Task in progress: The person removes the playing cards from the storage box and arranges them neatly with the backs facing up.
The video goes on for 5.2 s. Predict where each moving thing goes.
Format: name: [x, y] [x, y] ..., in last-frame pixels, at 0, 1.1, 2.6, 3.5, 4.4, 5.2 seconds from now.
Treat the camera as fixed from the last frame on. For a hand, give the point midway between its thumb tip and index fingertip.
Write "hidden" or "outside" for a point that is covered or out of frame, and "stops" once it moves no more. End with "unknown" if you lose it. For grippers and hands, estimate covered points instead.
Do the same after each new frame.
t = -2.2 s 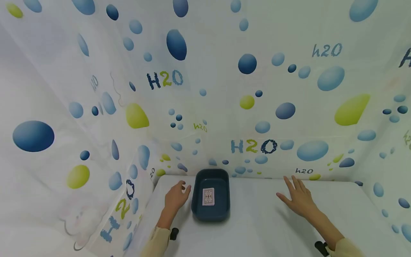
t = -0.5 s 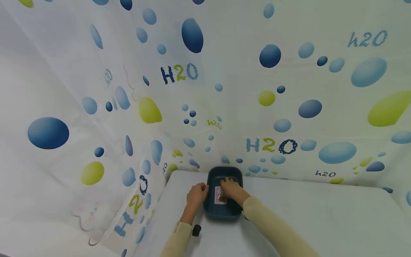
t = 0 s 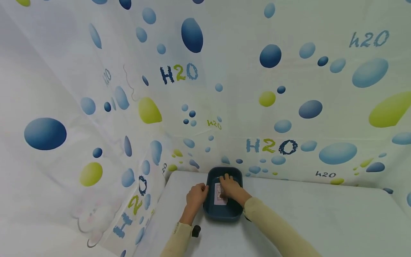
red-backed playing card: [220, 193] [235, 189] [259, 200] stops
right hand: [215, 187] [232, 182] [254, 196] [237, 183] [214, 192] [212, 190]

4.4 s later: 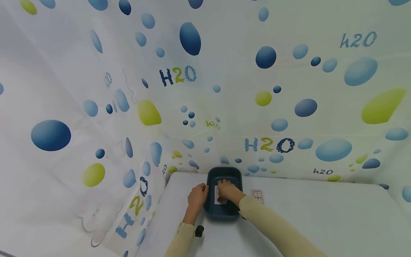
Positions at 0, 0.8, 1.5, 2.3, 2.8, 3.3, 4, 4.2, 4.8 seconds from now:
red-backed playing card: [220, 194] [218, 192] [217, 191] [232, 189] [246, 191] [262, 194] [275, 198] stops
right hand: [214, 191] [213, 189] [214, 185] [227, 184] [240, 185] [255, 188] [269, 193] stops

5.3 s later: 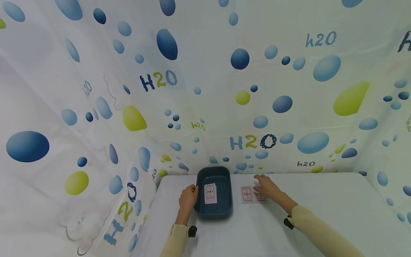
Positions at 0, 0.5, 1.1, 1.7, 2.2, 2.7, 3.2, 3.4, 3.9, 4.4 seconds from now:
red-backed playing card: [210, 193] [210, 193] [210, 193] [208, 193] [208, 191] [207, 190] [213, 189] [219, 187] [231, 187] [246, 187]
right hand: [249, 183] [227, 181] [207, 181] [203, 190] [204, 189] [204, 185] [210, 183] [216, 182] [227, 181] [242, 181]

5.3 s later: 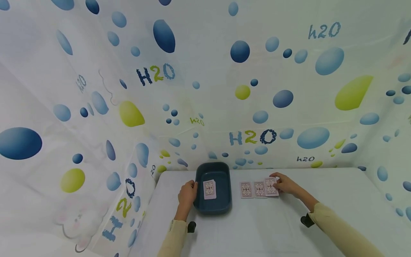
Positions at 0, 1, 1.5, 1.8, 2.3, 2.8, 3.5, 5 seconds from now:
right hand: [266, 181] [270, 184] [267, 175] [256, 173] [238, 171] [221, 171] [203, 179] [204, 181]

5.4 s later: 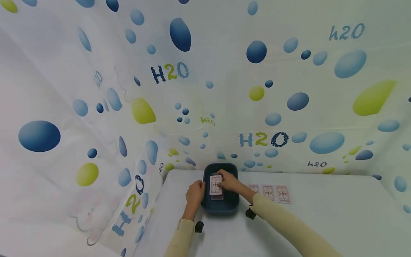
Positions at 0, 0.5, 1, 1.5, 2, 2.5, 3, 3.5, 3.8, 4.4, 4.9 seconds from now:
red-backed playing card: [216, 185] [223, 186] [237, 185] [251, 185] [266, 187] [277, 189] [289, 193] [301, 194] stops
right hand: [212, 180] [219, 181] [232, 180] [246, 179] [260, 181] [271, 183] [283, 187] [295, 188] [294, 188] [293, 189] [292, 184]

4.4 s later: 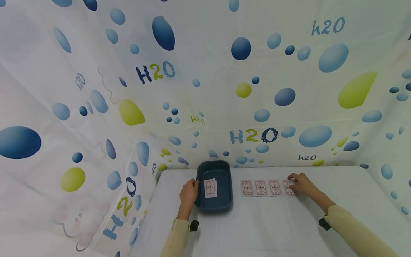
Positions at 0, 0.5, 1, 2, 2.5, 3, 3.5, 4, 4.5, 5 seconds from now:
right hand: [284, 184] [283, 179] [267, 176] [235, 177] [215, 178] [202, 181] [203, 184] [202, 183] [203, 181] [205, 180]

